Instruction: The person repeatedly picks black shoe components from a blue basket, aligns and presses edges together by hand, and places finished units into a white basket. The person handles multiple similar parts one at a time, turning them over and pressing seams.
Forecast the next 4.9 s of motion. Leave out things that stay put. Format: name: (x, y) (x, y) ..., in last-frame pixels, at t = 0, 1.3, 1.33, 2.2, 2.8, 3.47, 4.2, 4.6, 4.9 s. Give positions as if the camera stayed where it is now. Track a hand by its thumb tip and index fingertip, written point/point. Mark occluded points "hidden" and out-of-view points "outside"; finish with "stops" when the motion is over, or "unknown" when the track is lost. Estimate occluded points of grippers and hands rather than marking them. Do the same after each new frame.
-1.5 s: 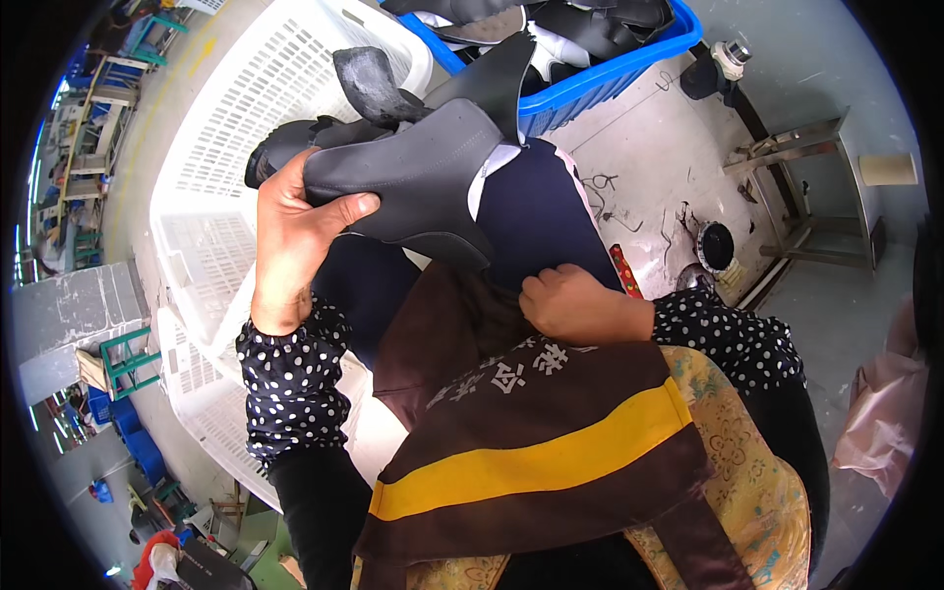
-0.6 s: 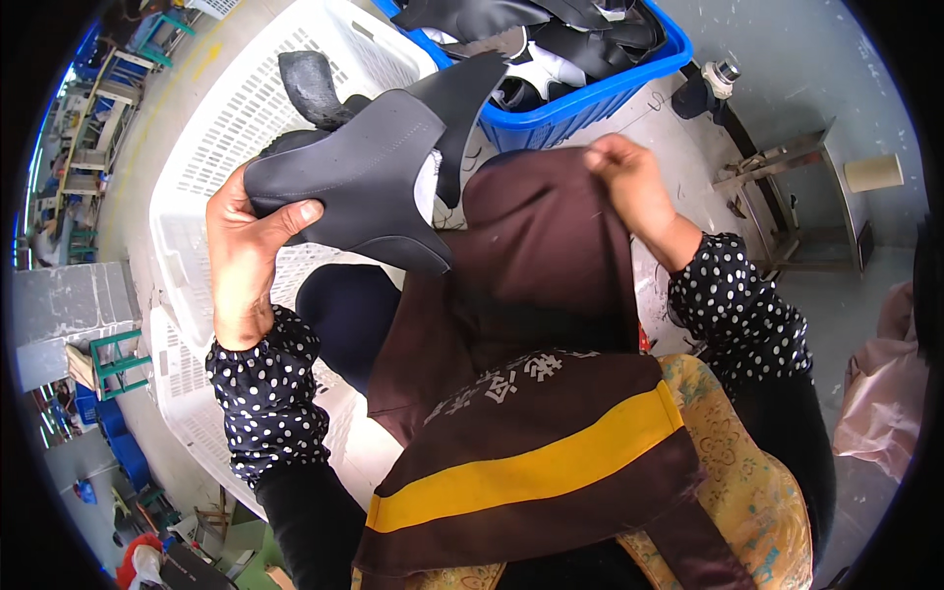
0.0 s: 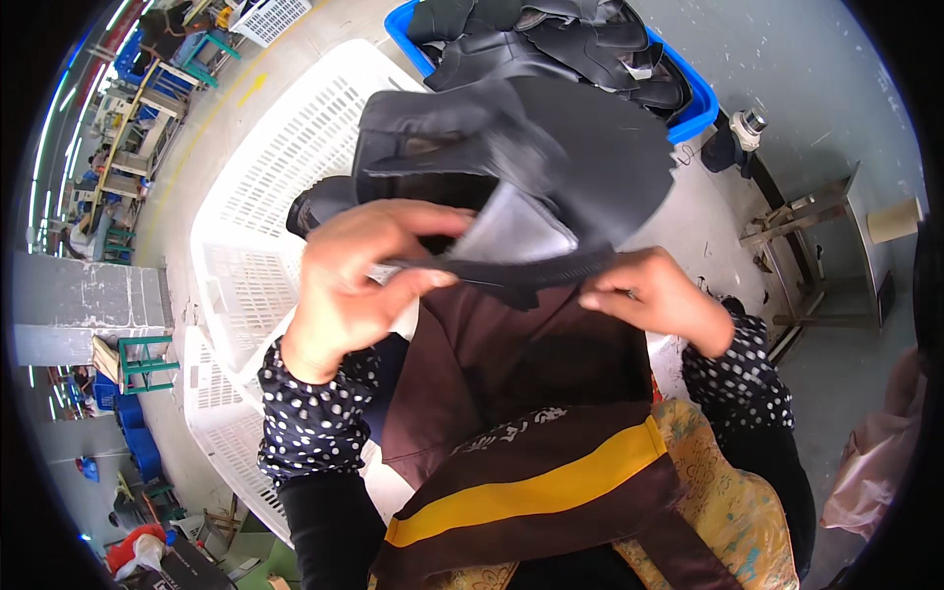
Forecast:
black leather shoe upper: (509, 177) (510, 198) (511, 191) (545, 198) (464, 219) (472, 301) (478, 302) stops
left hand: (446, 279)/(425, 265) (458, 285)/(449, 279) (458, 272)/(450, 269) (474, 284)/(482, 277) (454, 306)/(444, 292) (447, 390)/(429, 403) (450, 339)/(445, 336) (463, 337)/(466, 337) (458, 345)/(465, 346)
right hand: (588, 306)/(596, 297) (561, 237)/(544, 235) (563, 228)/(548, 225) (555, 260)/(522, 247) (520, 239)/(534, 240) (501, 369)/(506, 361) (507, 376)/(508, 365) (493, 376)/(492, 358) (487, 358)/(489, 330)

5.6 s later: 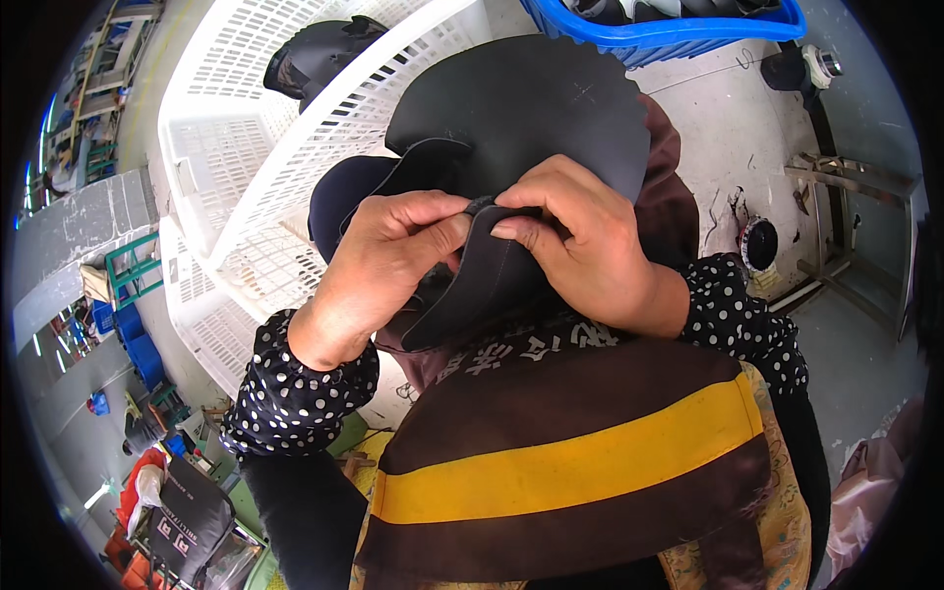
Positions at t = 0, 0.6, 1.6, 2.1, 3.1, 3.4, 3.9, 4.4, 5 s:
black leather shoe upper: (501, 162) (506, 156) (487, 160) (475, 182) (477, 175) (475, 180) (478, 176) (465, 170) (466, 183)
left hand: (467, 220)/(482, 222) (477, 238)/(485, 228) (474, 274)/(482, 235) (468, 281)/(459, 246) (464, 280)/(465, 251) (463, 278)/(460, 254) (461, 275)/(454, 252) (429, 326)/(443, 273) (441, 339)/(435, 287)
right hand: (501, 227)/(510, 204) (502, 226)/(510, 198) (507, 226)/(512, 203) (514, 215)/(512, 203) (517, 205)/(512, 192) (514, 204)/(509, 191) (511, 206)/(507, 190) (477, 276)/(446, 254) (487, 265)/(474, 255)

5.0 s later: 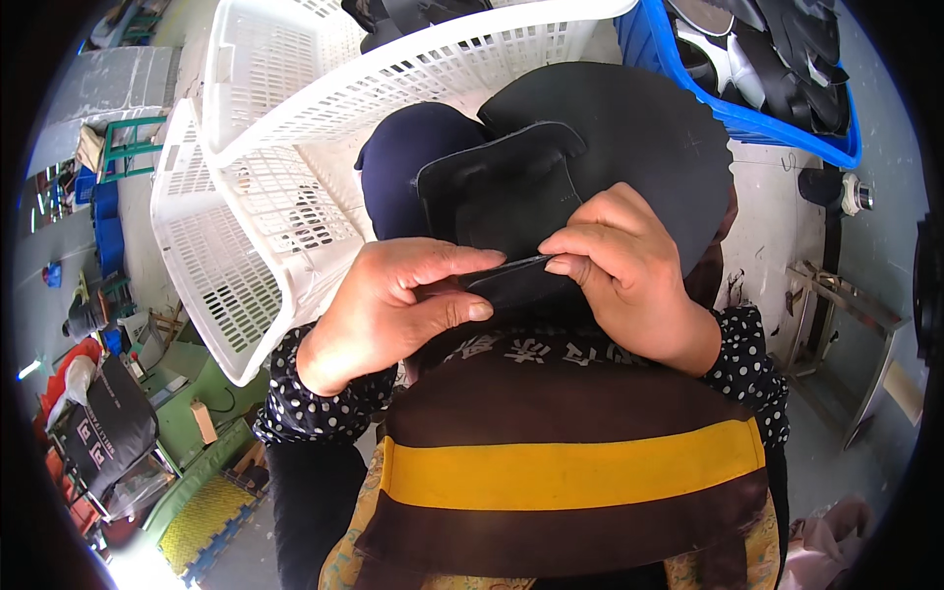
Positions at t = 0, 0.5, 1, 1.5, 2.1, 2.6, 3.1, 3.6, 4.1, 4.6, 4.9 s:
black leather shoe upper: (568, 177) (565, 170) (579, 166) (581, 160) (576, 159) (576, 161) (564, 174) (524, 190) outside stops
left hand: (484, 318)/(497, 264) (482, 311)/(492, 267) (490, 303)/(495, 263) (509, 278)/(494, 265) (527, 286)/(528, 252) (534, 300)/(525, 289) (502, 313)/(479, 310) (449, 238)/(441, 202) (391, 91)/(367, 52) (446, 133)/(447, 111) (455, 127)/(463, 105)
right hand: (554, 261)/(552, 247) (542, 289)/(548, 268) (521, 269)/(545, 262) (495, 263)/(495, 242) (535, 210)/(542, 191) (527, 221)/(528, 199) (553, 178)/(569, 168) (692, 106)/(697, 101) (763, 89)/(773, 81) outside unknown

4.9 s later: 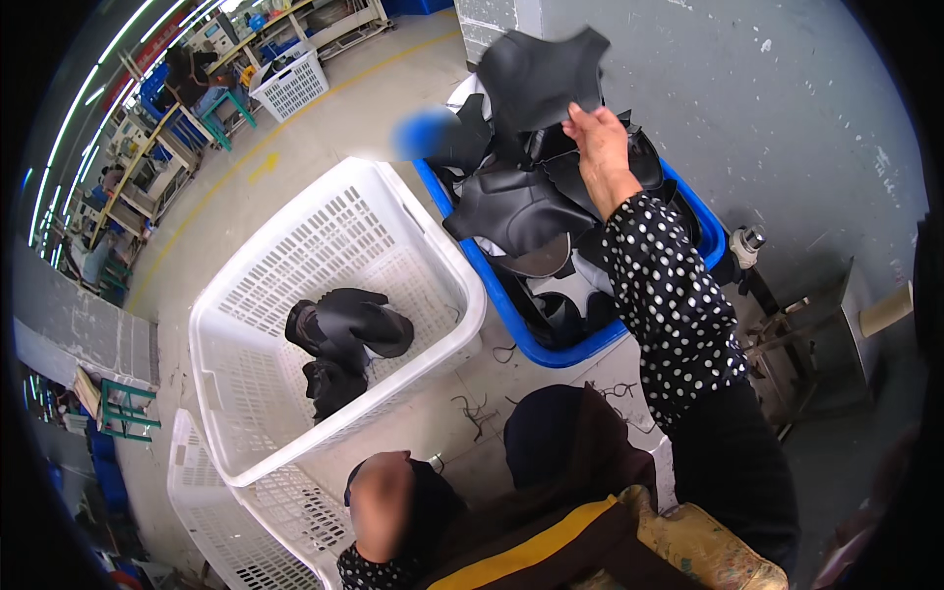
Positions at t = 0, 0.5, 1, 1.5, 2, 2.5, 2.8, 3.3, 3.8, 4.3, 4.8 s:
black stitched leather shoe upper: (540, 81) (434, 423) (426, 432) (376, 451) (459, 443) (496, 487) (510, 476) (509, 489) (498, 498) (498, 484) (507, 479)
left hand: (404, 470)/(403, 456) (450, 469)/(410, 390) (319, 462)/(335, 420) (352, 468)/(381, 423) (503, 483)/(534, 460) (444, 554)/(414, 508) (471, 519)/(441, 484) (486, 556)/(483, 551) (470, 545)/(453, 507) (483, 539)/(487, 515) (432, 496)/(449, 483)
right hand: (570, 103)/(585, 113) (552, 273)/(537, 283) (587, 422)/(569, 433) (542, 480)/(521, 449) (587, 388)/(578, 351) (541, 500)/(538, 484) (549, 520)/(540, 492) (553, 522)/(546, 515) (512, 505)/(525, 515) (513, 516)/(515, 514) (537, 493)/(536, 486)

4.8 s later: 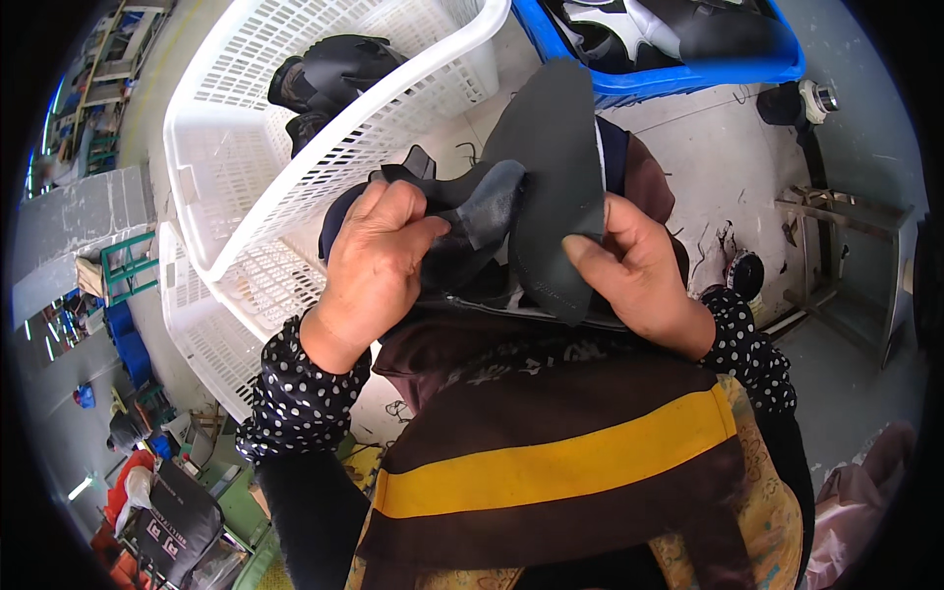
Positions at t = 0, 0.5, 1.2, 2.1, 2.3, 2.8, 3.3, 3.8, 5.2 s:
black stitched leather shoe upper: (519, 206) (519, 206) (528, 197) (547, 65) (604, 53) (591, 59) (590, 18) (550, 19) (573, 16)
left hand: (410, 242)/(434, 222) (500, 322)/(466, 208) (472, 204)/(472, 153) (412, 198)/(434, 165) (477, 142)/(540, 131) (494, 142)/(546, 140) (510, 103)/(552, 93) (480, 90)/(514, 65) (531, 148)/(547, 133)
right hand: (559, 245)/(560, 234) (544, 251)/(530, 190) (574, 228)/(575, 197) (678, 90)/(682, 76) (677, 134)/(663, 108) (643, 133)/(625, 113) (642, 90)/(633, 83) (648, 265)/(629, 242) (632, 111)/(635, 109)

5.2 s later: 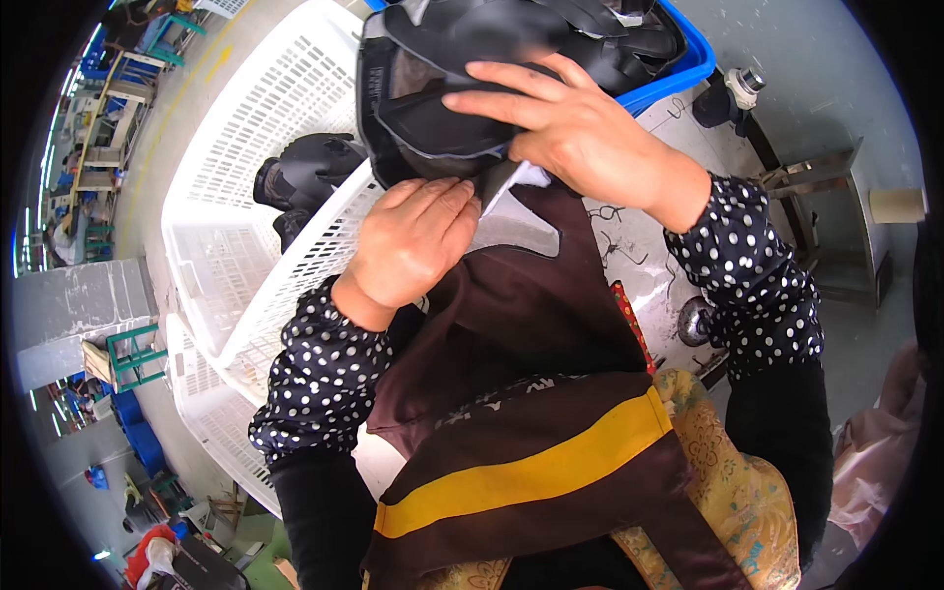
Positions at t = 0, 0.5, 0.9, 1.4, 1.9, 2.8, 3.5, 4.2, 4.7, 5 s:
black stitched leather shoe upper: (472, 103) (512, 152) (511, 148) (454, 329) (499, 295) (493, 281) (469, 299) (477, 295) stops
left hand: (463, 220)/(471, 204) (471, 239)/(474, 233) (459, 235)/(476, 223) (480, 505)/(471, 414) (496, 336)/(519, 223) (493, 341)/(500, 324) (465, 344)/(469, 347) (467, 337)/(479, 337) (465, 351)/(478, 344) (475, 356)/(480, 348)
right hand: (535, 168)/(538, 165) (546, 224)/(505, 211) (549, 240)/(538, 229) (531, 370)/(540, 322) (516, 362)/(518, 350) (511, 375)/(509, 360) (501, 377)/(507, 359) (500, 344)/(510, 327) (491, 343)/(511, 331) (491, 342)/(508, 332)

